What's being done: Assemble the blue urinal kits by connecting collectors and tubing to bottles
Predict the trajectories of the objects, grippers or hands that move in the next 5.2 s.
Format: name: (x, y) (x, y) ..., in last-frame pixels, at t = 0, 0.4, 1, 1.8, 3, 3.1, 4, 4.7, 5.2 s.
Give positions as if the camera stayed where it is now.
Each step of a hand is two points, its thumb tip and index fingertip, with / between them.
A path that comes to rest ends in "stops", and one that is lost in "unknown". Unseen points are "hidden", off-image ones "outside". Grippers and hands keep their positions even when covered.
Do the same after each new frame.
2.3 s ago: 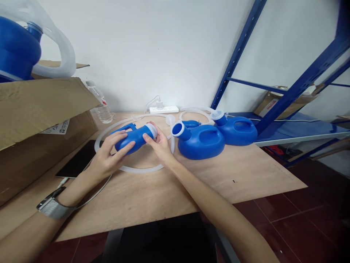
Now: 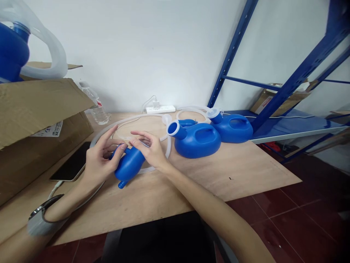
left hand: (126, 145)/(116, 125) (122, 149)/(110, 127) (121, 146)/(108, 125) (124, 151)/(126, 148) (124, 147)/(121, 153) (124, 147)/(119, 155) (123, 145)/(117, 151) (125, 147)/(119, 150) (123, 147)/(121, 148)
right hand: (129, 139)/(128, 133) (134, 137)/(131, 149) (126, 147)/(120, 140) (127, 142)/(130, 145) (128, 148)/(128, 151) (128, 149)/(128, 151) (130, 148)/(127, 151) (132, 149)/(126, 155) (124, 151)/(126, 153)

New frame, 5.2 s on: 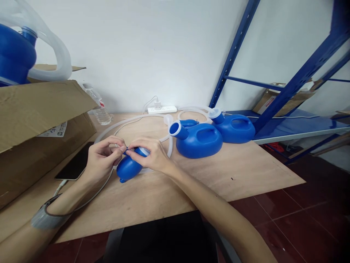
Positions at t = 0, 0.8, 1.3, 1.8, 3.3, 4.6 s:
small blue collector cup with handle: (129, 166) (128, 157) (119, 135) (132, 133) (142, 131) (142, 131)
translucent corrugated tube with cap: (113, 126) (113, 126) (113, 126) (113, 126) (124, 166) (98, 188)
large blue urinal bottle: (199, 142) (199, 142) (199, 142) (199, 142) (199, 142) (186, 145)
left hand: (125, 147)/(123, 148) (122, 141)/(117, 138) (109, 123)/(98, 129) (130, 120)/(127, 122) (149, 104)/(149, 99) (159, 132)/(161, 130)
right hand: (126, 151)/(128, 153) (132, 142)/(127, 132) (147, 148)/(144, 138) (143, 147)/(144, 146) (149, 137)/(142, 139) (176, 123)/(178, 129)

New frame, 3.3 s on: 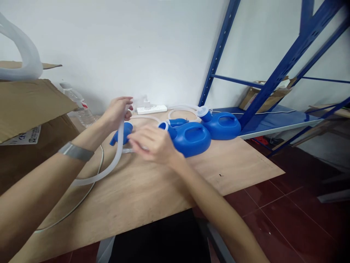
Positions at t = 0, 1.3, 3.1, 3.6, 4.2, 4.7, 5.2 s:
translucent corrugated tube with cap: (107, 172) (73, 201) (87, 211) (73, 222) (86, 229) (126, 232) (142, 221)
large blue urinal bottle: (190, 140) (175, 145) stops
left hand: (135, 104)/(135, 99) (145, 133)/(148, 131) (148, 122)/(139, 133) (152, 130)/(140, 138) (146, 143)/(151, 120) (154, 141)/(153, 127) (156, 142)/(153, 128)
right hand: (133, 140)/(127, 142) (164, 123)/(167, 129) (161, 136)/(157, 118) (149, 126)/(144, 125) (153, 123)/(148, 125) (158, 115)/(156, 121) (165, 124)/(171, 129)

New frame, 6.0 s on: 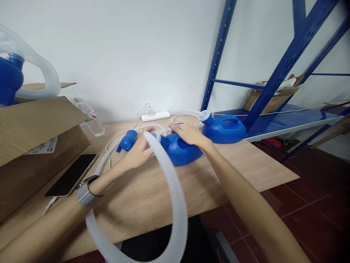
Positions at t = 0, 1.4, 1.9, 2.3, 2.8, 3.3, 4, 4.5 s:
translucent corrugated tube with cap: (179, 219) hidden hidden (147, 208) (160, 208) (144, 206) hidden hidden

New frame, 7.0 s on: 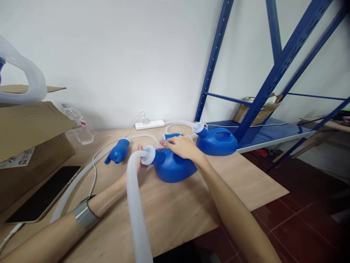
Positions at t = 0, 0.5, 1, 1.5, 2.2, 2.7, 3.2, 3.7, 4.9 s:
translucent corrugated tube with cap: (137, 219) (127, 218) (128, 223) (126, 220) (122, 216) (120, 214) (120, 215) (130, 215) (138, 220)
left hand: (149, 143)/(161, 152) (147, 155)/(155, 151) (147, 156)/(151, 148) (149, 154)/(156, 154) (150, 154)/(153, 149) (154, 151)/(152, 150) (150, 152)/(152, 146) (159, 162)/(156, 147) (157, 166)/(155, 157)
right hand: (160, 139)/(167, 149) (155, 140)/(171, 152) (156, 139)/(170, 150) (156, 142)/(169, 149) (158, 140)/(168, 149) (154, 144)/(165, 148) (156, 141)/(167, 150) (161, 150)/(163, 150) (160, 151)/(160, 153)

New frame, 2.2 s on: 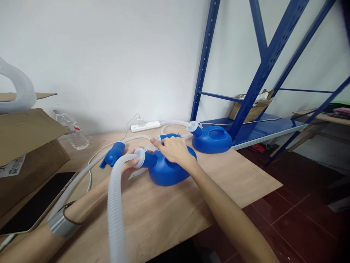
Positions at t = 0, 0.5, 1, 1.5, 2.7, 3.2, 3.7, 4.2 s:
translucent corrugated tube with cap: (115, 219) (113, 217) (114, 218) (124, 218) (132, 222) (133, 224) (132, 222) (140, 221)
left hand: (142, 155)/(146, 151) (146, 152)/(145, 151) (143, 154)/(146, 147) (152, 163)/(149, 148) (150, 167)/(149, 158) (150, 167)/(149, 158) (149, 167)/(148, 158) (147, 165)/(147, 159)
right hand: (152, 141)/(163, 149) (148, 146)/(160, 148) (150, 142)/(162, 150) (155, 151)/(157, 150) (154, 152)/(155, 153) (155, 157)/(155, 156) (154, 159)/(151, 158) (154, 162)/(151, 162)

